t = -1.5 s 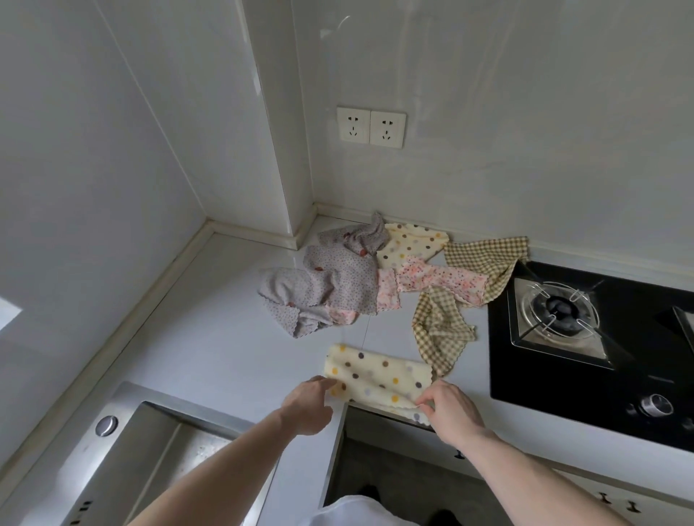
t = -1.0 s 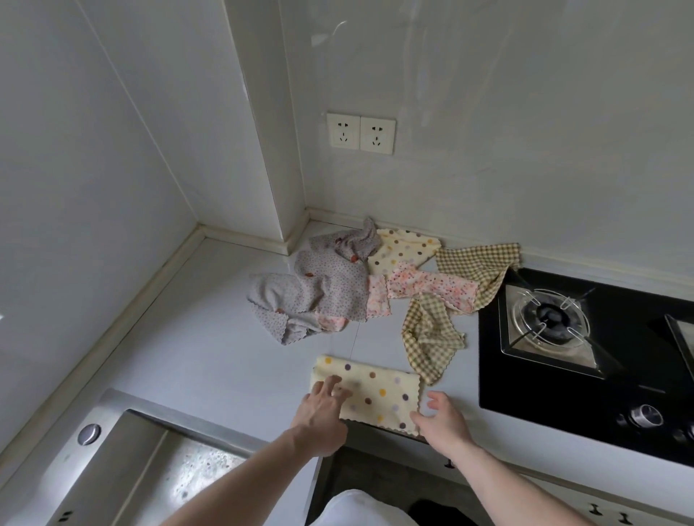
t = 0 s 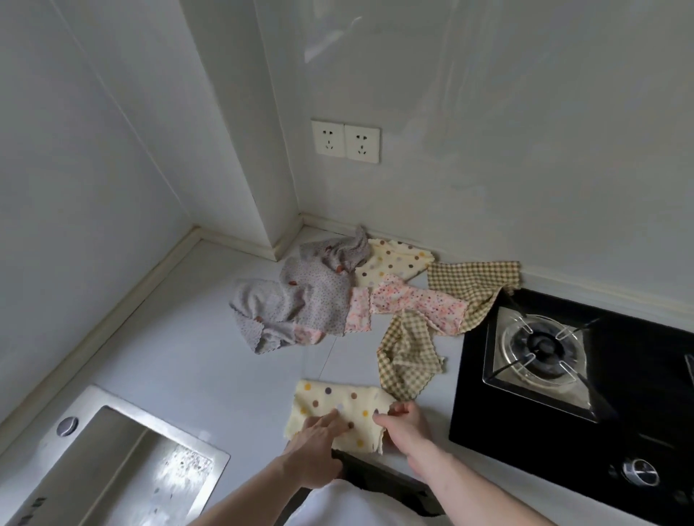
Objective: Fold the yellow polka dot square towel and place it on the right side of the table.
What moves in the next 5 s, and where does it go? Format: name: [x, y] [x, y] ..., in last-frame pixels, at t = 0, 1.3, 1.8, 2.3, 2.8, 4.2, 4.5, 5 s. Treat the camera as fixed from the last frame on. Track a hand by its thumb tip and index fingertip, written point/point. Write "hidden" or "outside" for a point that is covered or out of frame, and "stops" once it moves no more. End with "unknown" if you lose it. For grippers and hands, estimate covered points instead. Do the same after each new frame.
yellow polka dot towel: [342, 412] [324, 409] [330, 417] [335, 413] [333, 418] outside outside outside
left hand: [333, 457]/[351, 420] [317, 396]/[320, 366] [315, 394]/[331, 386] [317, 395]/[332, 389] [318, 419]/[329, 411] outside outside outside
right hand: [374, 420]/[390, 415] [350, 413]/[352, 398] [346, 411]/[350, 396] [351, 408]/[349, 400] [346, 442]/[347, 423] outside outside outside

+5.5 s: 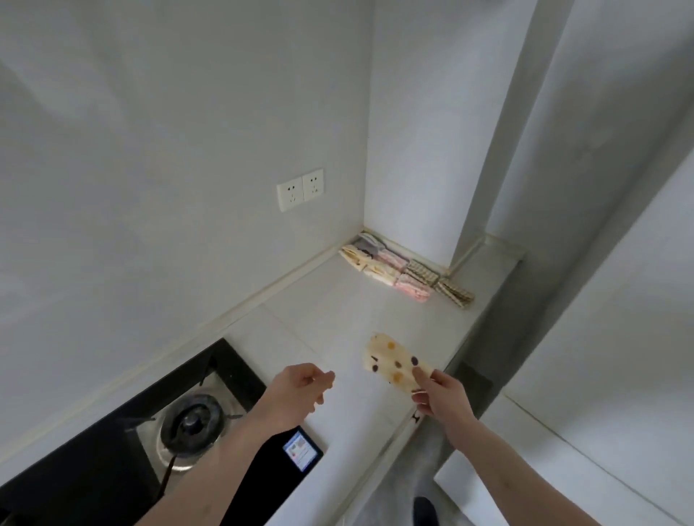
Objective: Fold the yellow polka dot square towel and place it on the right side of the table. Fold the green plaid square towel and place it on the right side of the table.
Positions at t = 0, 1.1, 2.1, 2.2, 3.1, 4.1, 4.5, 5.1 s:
yellow polka dot towel: [393, 362] [448, 296] [453, 298] [453, 298] hidden hidden hidden hidden
left hand: [331, 371]/[328, 390] [358, 326]/[358, 329] [332, 415]/[333, 419] [305, 465]/[309, 466] unknown
right hand: [416, 370]/[414, 378] [453, 310]/[458, 322] [390, 349]/[397, 342] [365, 368]/[368, 353] outside outside outside outside

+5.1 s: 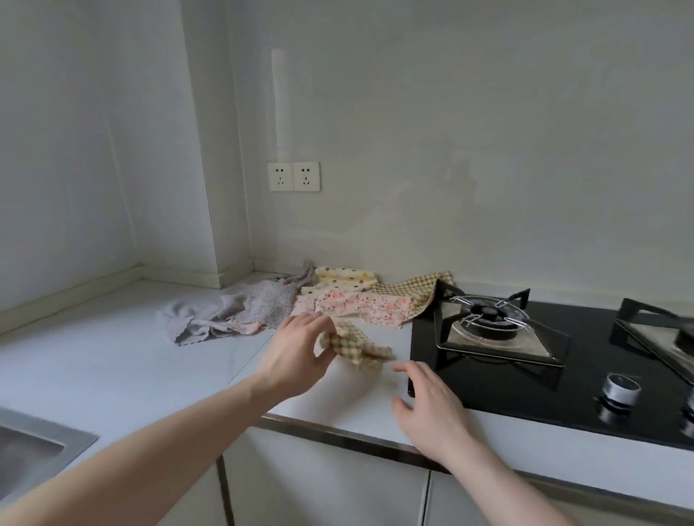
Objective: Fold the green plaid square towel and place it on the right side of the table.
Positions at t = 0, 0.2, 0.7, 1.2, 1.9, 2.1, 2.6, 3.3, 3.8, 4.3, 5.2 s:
green plaid towel: [352, 345] [358, 333] [375, 390] [372, 377] [344, 299] [343, 327] [339, 399] [341, 383] [336, 384] [350, 373] [317, 385]
left hand: [332, 349]/[331, 341] [344, 311]/[336, 302] [396, 329]/[374, 321] [330, 314]/[334, 306] [296, 245]/[287, 241] [294, 305]/[287, 301] [275, 390]/[278, 389] [285, 349]/[281, 349] [290, 356]/[279, 363] [284, 359]/[281, 364] [275, 352]/[278, 359]
right hand: [396, 396]/[390, 367] [390, 405]/[398, 364] [417, 313]/[417, 311] [457, 317]/[455, 306] [428, 265]/[422, 263] [416, 319]/[411, 316] [405, 398]/[408, 402] [395, 358]/[405, 341] [387, 366]/[396, 365] [393, 328]/[396, 332] [307, 345]/[303, 338]

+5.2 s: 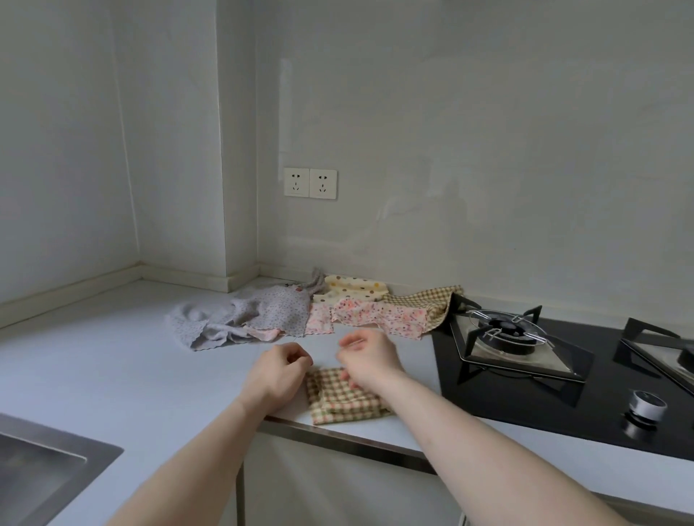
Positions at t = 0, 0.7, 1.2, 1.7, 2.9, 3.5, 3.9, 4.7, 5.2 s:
green plaid towel: [345, 396] [347, 391] [349, 382] [341, 375] [345, 372] [337, 378] [355, 336] outside outside
left hand: [307, 360]/[310, 368] [322, 375]/[312, 375] [334, 372]/[312, 379] [312, 365]/[316, 362] [323, 368]/[307, 361] [322, 371]/[322, 355] [338, 326]/[334, 324] outside outside
right hand: [343, 354]/[339, 346] [358, 367]/[361, 380] [369, 367]/[375, 362] [376, 372]/[367, 367] [363, 379]/[364, 373] [359, 389]/[361, 377] [375, 348]/[380, 349] outside outside

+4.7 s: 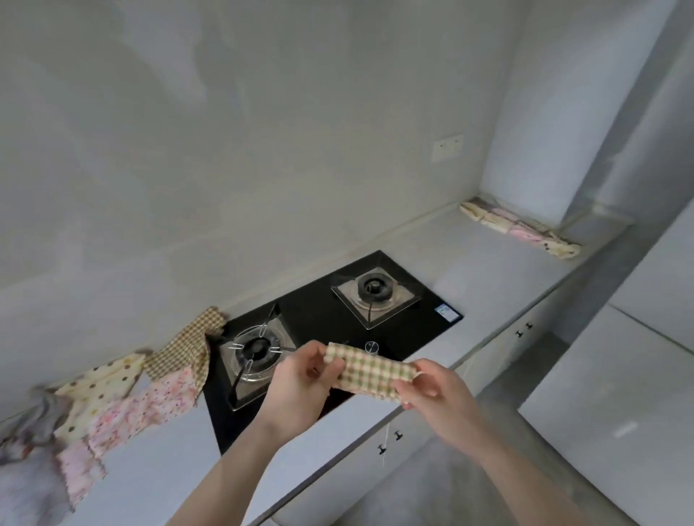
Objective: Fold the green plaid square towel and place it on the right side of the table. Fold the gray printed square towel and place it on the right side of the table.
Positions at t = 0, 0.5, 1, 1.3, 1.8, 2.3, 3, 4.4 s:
green plaid towel: [369, 372] [500, 298] [512, 254] [519, 251] [514, 260] [493, 231] [468, 206] hidden
left hand: [344, 358]/[344, 363] [474, 286]/[471, 292] [493, 241]/[487, 249] [485, 235]/[480, 236] [465, 242]/[462, 243] [463, 229]/[459, 229] [457, 228]/[453, 229] [384, 411]/[374, 404]
right hand: [396, 380]/[398, 379] [524, 306]/[525, 308] [529, 265]/[531, 267] [533, 264]/[533, 268] [522, 277]/[521, 280] [504, 245]/[504, 246] [473, 219]/[473, 217] [394, 358]/[362, 347]

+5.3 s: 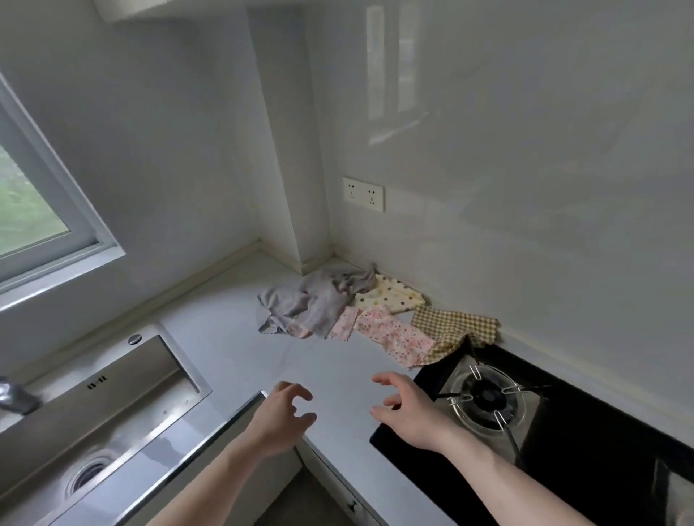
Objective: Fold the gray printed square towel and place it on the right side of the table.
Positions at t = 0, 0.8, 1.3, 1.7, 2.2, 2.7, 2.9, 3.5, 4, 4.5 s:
gray printed towel: [323, 302] [319, 300] [313, 289] [296, 308] [263, 336] [261, 343] [262, 349] [285, 385] [302, 412] [332, 377]
left hand: [316, 416]/[314, 401] [308, 342]/[321, 335] [309, 302]/[314, 301] [275, 315]/[281, 312] [261, 286]/[272, 289] [255, 299]/[244, 309] [250, 308]/[241, 308] [255, 341]/[260, 344] [261, 343]/[274, 345] [268, 347]/[274, 348]
right hand: [371, 407]/[370, 379] [322, 338]/[333, 324] [314, 345]/[325, 332] [296, 344]/[304, 335] [269, 350]/[293, 331] [275, 352]/[285, 361] [272, 360]/[284, 354] [275, 401]/[303, 374] [331, 422]/[334, 430] [349, 421]/[345, 413]

